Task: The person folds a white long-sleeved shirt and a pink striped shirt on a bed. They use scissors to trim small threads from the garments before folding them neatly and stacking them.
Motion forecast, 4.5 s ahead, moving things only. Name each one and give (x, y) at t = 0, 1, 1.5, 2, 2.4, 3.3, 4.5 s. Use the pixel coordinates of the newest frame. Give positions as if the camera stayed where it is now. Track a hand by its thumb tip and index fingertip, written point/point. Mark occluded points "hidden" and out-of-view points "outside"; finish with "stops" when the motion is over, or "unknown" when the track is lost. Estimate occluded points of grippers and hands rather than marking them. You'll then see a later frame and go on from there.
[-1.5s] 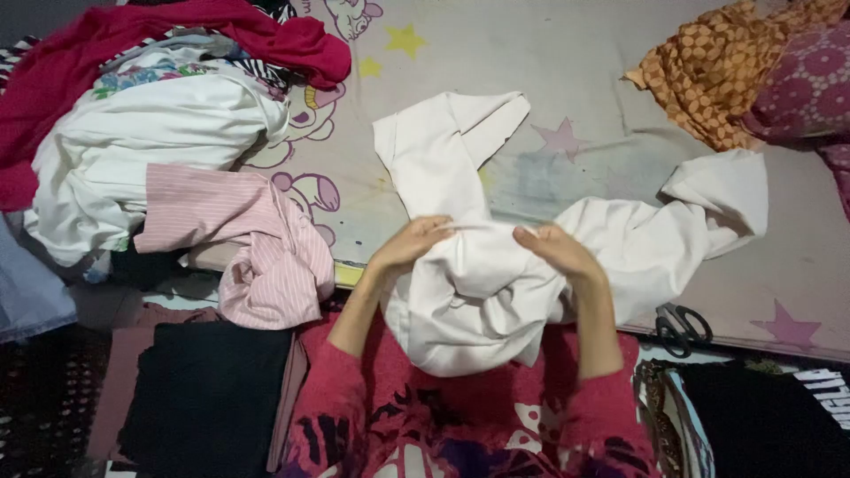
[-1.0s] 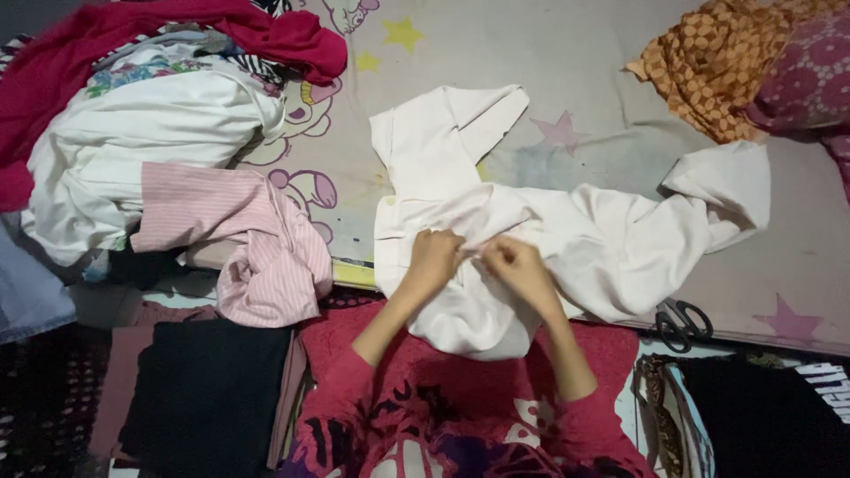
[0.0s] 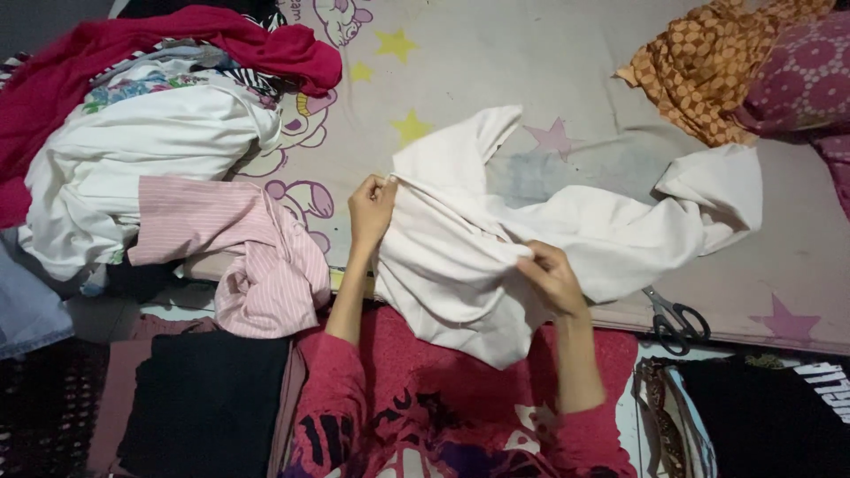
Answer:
cream white trousers: (498, 246) (508, 253) (519, 251) (517, 242) (530, 238) (533, 253) (527, 217)
left hand: (393, 181)/(391, 188) (438, 199)/(444, 197) (431, 191)/(431, 197) (435, 190)/(440, 195) (429, 197)/(441, 192) (448, 244)/(443, 248) (391, 147)/(389, 140)
right hand: (517, 259)/(516, 265) (501, 195)/(503, 186) (451, 292)/(453, 286) (434, 348)/(445, 345) (464, 267)/(474, 226) (456, 259)/(467, 241) (613, 171)/(624, 156)

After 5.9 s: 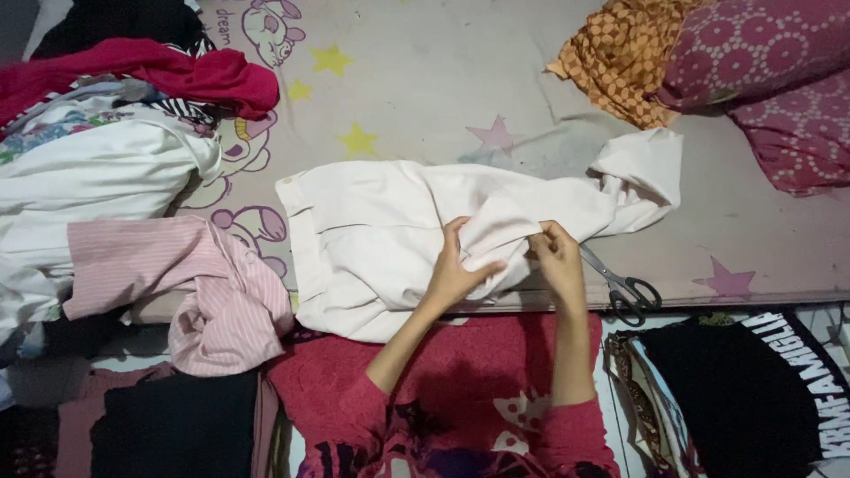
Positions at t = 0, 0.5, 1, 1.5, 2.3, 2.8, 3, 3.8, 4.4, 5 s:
cream white trousers: (458, 219) (454, 220) (463, 214) (466, 221) (476, 216) (467, 218) (461, 222) (465, 208) (462, 215) (460, 205)
left hand: (506, 269)/(470, 216) (463, 221)/(479, 229) (459, 211)/(484, 215) (444, 201)/(435, 178) (554, 261)/(559, 248) (496, 234)/(515, 229) (499, 239)/(523, 237) (465, 223)/(443, 168) (475, 231)/(485, 226) (508, 241)/(498, 213)
right hand: (530, 237)/(525, 233) (512, 214)/(518, 223) (490, 284)/(510, 243) (653, 244)/(639, 244) (601, 229)/(622, 225) (531, 294)/(532, 290) (526, 305)/(549, 255) (641, 272)/(640, 266) (531, 258)/(545, 239) (655, 270)/(649, 265)

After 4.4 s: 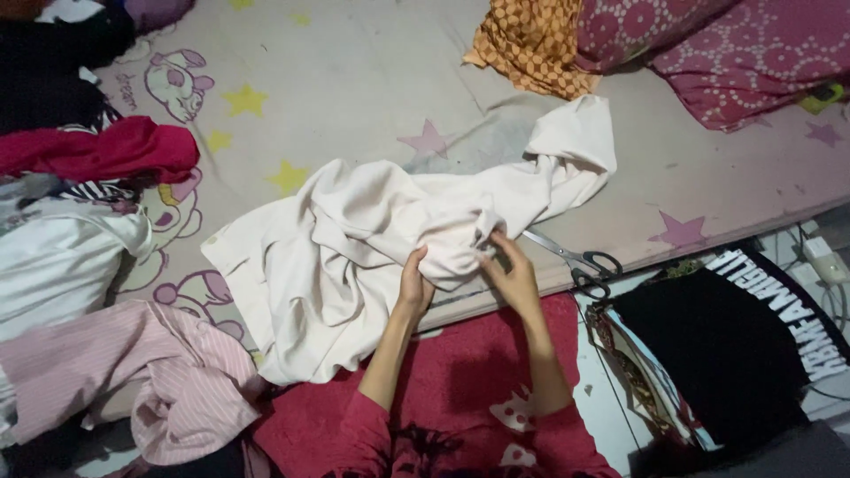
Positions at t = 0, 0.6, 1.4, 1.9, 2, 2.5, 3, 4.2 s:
cream white trousers: (405, 232) (400, 223) (410, 226) (417, 220) (418, 221) (413, 218) (419, 226) (412, 227)
left hand: (424, 243)/(436, 235) (454, 250)/(438, 223) (445, 265)/(447, 229) (448, 263)/(448, 230) (450, 263)/(448, 229) (438, 253)/(430, 225) (519, 275)/(517, 275) (506, 279)/(510, 277)
right hand: (479, 262)/(489, 239) (603, 244)/(597, 239) (578, 225)/(608, 186) (512, 299)/(522, 271) (496, 293)/(500, 277) (599, 289)/(590, 289) (582, 286)/(583, 270) (514, 289)/(514, 279)

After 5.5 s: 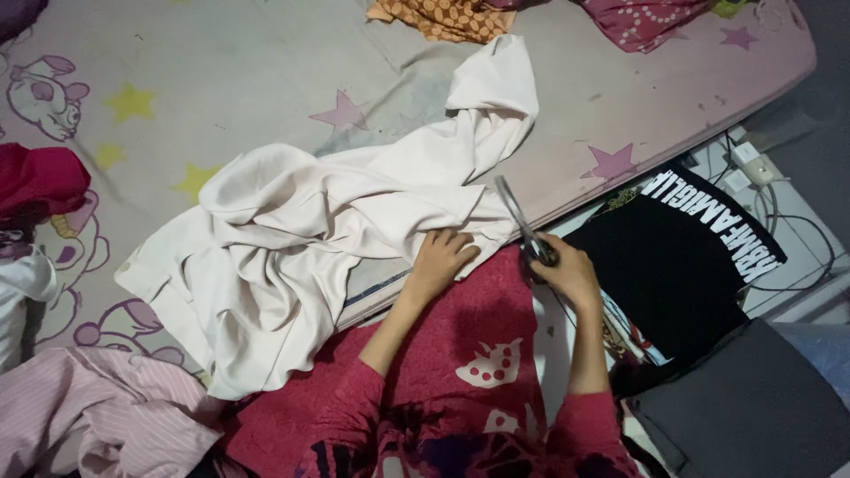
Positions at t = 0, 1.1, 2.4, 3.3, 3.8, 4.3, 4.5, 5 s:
black-handled scissors: (523, 228) (515, 282) (513, 290) (569, 265) (551, 256) (494, 211) (496, 221) (463, 213)
left hand: (476, 256)/(474, 251) (468, 250)/(465, 249) (468, 253)/(466, 250) (477, 237)/(484, 232) (456, 219)/(464, 217) (471, 239)/(471, 216) (460, 234)/(454, 235) (453, 232)/(454, 226)
right hand: (531, 265)/(537, 234) (539, 315)/(531, 282) (537, 324)/(526, 293) (577, 312)/(592, 281) (540, 294)/(565, 270) (476, 236)/(500, 219) (475, 245)/(495, 225) (456, 241)/(479, 215)

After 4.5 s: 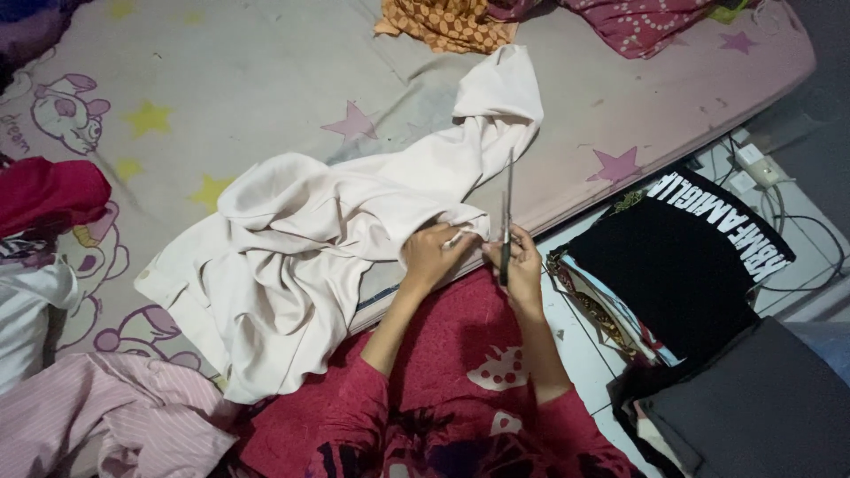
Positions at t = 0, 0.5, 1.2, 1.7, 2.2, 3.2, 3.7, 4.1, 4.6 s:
cream white trousers: (352, 212) (353, 218) (357, 217) (354, 213) (353, 214) (355, 221) (364, 218) (348, 176) (355, 184)
black-handled scissors: (506, 223) (474, 216) (564, 205) (556, 201) (573, 163) (560, 168) stops
left hand: (471, 237)/(465, 237) (465, 234)/(466, 228) (463, 265)/(458, 233) (430, 216)/(448, 225) (476, 289)/(483, 260) (179, 319)/(165, 307) (266, 366)/(226, 338) (211, 252)/(184, 240) (221, 362)/(223, 358)
right hand: (486, 248)/(505, 228) (467, 244)/(489, 218) (548, 226)/(566, 207) (545, 228)/(570, 204) (559, 179)/(578, 179) (387, 219)/(378, 167) (426, 215)/(416, 169) (409, 131)/(413, 113) (485, 192)/(477, 181)

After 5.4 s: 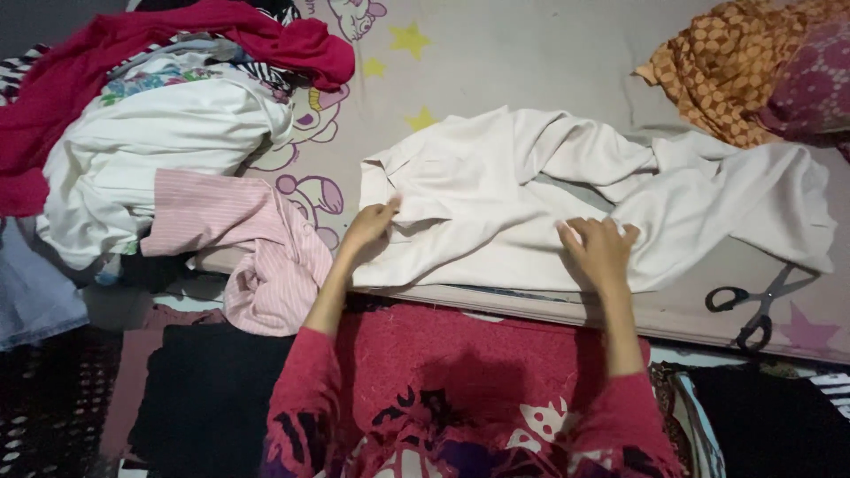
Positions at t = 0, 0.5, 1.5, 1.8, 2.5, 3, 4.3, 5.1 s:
cream white trousers: (545, 206) (556, 215) (562, 218) (563, 218) (556, 213) stops
black-handled scissors: (766, 296) (766, 296) (766, 298) (757, 316) (530, 281) (525, 278) (517, 272) (511, 280)
left hand: (399, 200)/(396, 218) (424, 211)/(410, 195) (484, 238)/(490, 231) (491, 236)/(495, 238) (489, 234)/(485, 230) (494, 238)/(487, 231) (487, 225)/(483, 227) (489, 235)/(484, 235)
right hand: (560, 225)/(567, 229) (592, 268)/(597, 255) (734, 299)/(763, 302) (715, 312)/(739, 321) (537, 316)/(540, 280) (534, 317)/(538, 283) (525, 309)/(526, 278) (515, 316)/(520, 286)

